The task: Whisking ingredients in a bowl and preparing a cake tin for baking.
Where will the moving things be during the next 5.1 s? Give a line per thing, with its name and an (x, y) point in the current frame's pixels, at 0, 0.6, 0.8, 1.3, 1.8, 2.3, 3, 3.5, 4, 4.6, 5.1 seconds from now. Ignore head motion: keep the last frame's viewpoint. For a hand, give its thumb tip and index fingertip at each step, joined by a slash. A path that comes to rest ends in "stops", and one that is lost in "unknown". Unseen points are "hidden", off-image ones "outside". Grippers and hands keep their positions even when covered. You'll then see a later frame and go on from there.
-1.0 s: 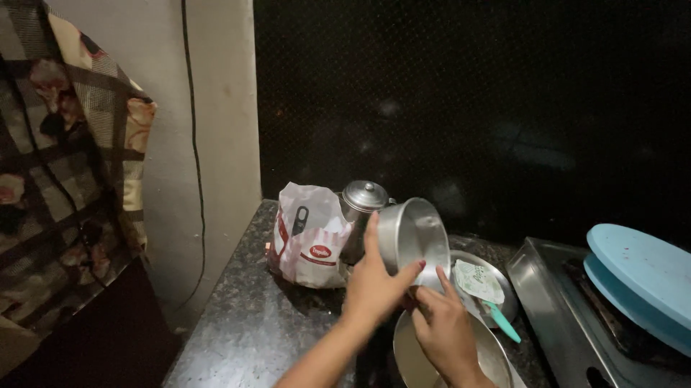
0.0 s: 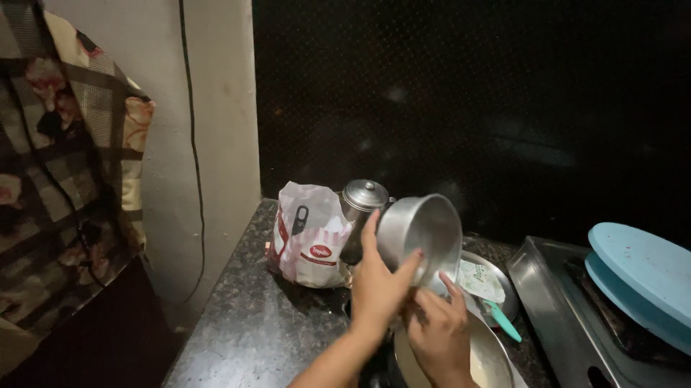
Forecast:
round aluminium cake tin: (421, 241) (434, 275) (420, 260) (405, 243) (417, 240) (425, 246) (426, 281) (408, 263) (407, 262) (390, 264) (400, 270)
left hand: (421, 252)/(373, 211) (422, 250)/(410, 223) (418, 247)/(397, 211) (388, 221)/(374, 192) (407, 235)/(377, 201) (413, 239)/(383, 209) (406, 251)/(399, 230) (403, 244)/(382, 217) (381, 235)/(365, 224) (362, 244)/(350, 231) (374, 248)/(360, 237)
right hand: (415, 310)/(412, 298) (407, 292)/(404, 266) (410, 294)/(429, 273) (411, 311)/(400, 292) (421, 310)/(411, 291) (409, 306)/(411, 297) (396, 303)/(391, 274) (393, 310)/(392, 314) (413, 320)/(418, 313) (459, 298)/(464, 287) (463, 298)/(467, 300)

